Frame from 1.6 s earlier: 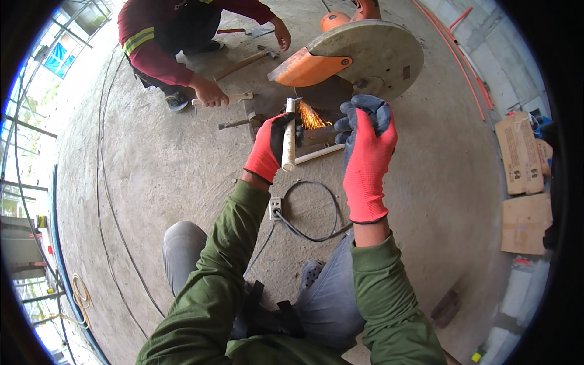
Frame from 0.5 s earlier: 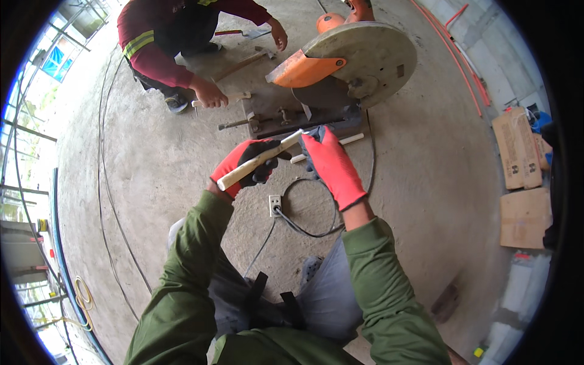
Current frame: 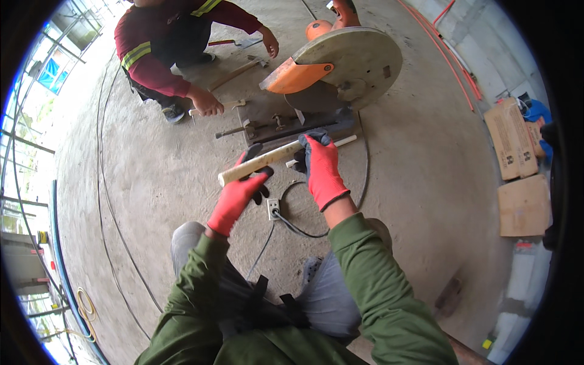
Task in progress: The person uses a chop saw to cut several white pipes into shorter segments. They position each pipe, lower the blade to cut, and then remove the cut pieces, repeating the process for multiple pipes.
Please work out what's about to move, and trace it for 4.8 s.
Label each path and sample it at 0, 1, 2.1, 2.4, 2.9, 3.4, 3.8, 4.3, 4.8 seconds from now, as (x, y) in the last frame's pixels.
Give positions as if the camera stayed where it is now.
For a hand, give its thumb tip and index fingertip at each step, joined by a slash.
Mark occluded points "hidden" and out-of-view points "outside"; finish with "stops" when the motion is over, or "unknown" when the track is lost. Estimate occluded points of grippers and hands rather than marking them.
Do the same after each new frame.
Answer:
white pipe with metal tip: (263, 161) (256, 102) (253, 88) (256, 84) (261, 84) (261, 88) (263, 90) (252, 97) (246, 124)
left hand: (265, 173)/(260, 152) (249, 94)/(250, 97) (246, 75)/(248, 80) (250, 69)/(251, 76) (253, 66)/(257, 73) (252, 74)/(257, 81) (256, 75)/(260, 82) (244, 86)/(249, 92) (225, 111)/(236, 110)
right hand: (303, 133)/(305, 135) (261, 190)/(263, 186) (262, 185)/(262, 181) (262, 185)/(262, 182) (262, 185)/(262, 182) (263, 182)/(263, 180) (265, 184)/(264, 181) (256, 187)/(255, 182) (265, 195)/(266, 192)

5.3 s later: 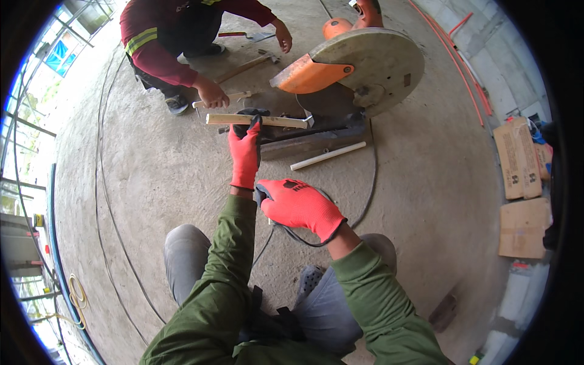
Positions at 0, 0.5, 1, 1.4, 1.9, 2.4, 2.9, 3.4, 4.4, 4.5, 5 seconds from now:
white pipe with metal tip: (257, 120) (264, 116) (269, 120) (273, 126) (277, 129) (274, 127) (270, 121) (260, 98) (267, 87) (268, 86) (273, 84)
left hand: (258, 120)/(256, 114) (267, 116)/(262, 108) (275, 120)/(270, 112) (281, 130)/(274, 116) (285, 133)/(279, 118) (283, 129)/(275, 115) (279, 122)/(272, 110) (260, 95)/(257, 93) (259, 71)/(261, 79) (260, 70)/(263, 78) (268, 69)/(270, 77)

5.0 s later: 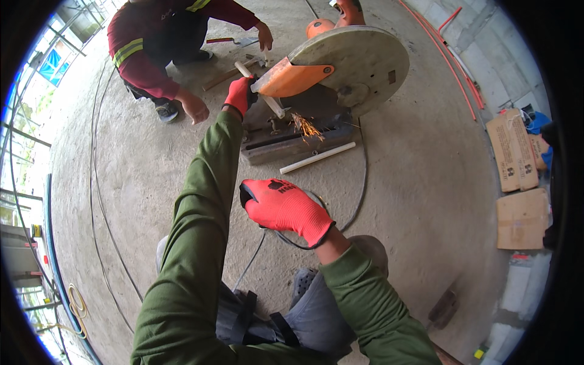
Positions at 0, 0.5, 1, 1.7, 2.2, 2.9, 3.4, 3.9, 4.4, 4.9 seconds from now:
white pipe with metal tip: (260, 89) (269, 90) (265, 91) (255, 129) (291, 147) (286, 151) (290, 140) stops
left hand: (255, 74)/(257, 82) (268, 89)/(266, 83) (258, 75)/(260, 82) (258, 130)/(251, 119) (298, 164)/(296, 148) (288, 148)/(297, 149) (294, 142)/(299, 145) (297, 140)/(297, 140) (296, 139)/(292, 134) (292, 136)/(287, 131)
right hand: (254, 204)/(252, 197) (260, 202)/(259, 196) (260, 202)/(259, 197) (257, 201)/(255, 196) (293, 201)/(297, 193) (307, 191)/(309, 171) (301, 184)/(300, 178) (297, 190)/(299, 185) (296, 191)/(298, 188) (293, 191)/(294, 188)

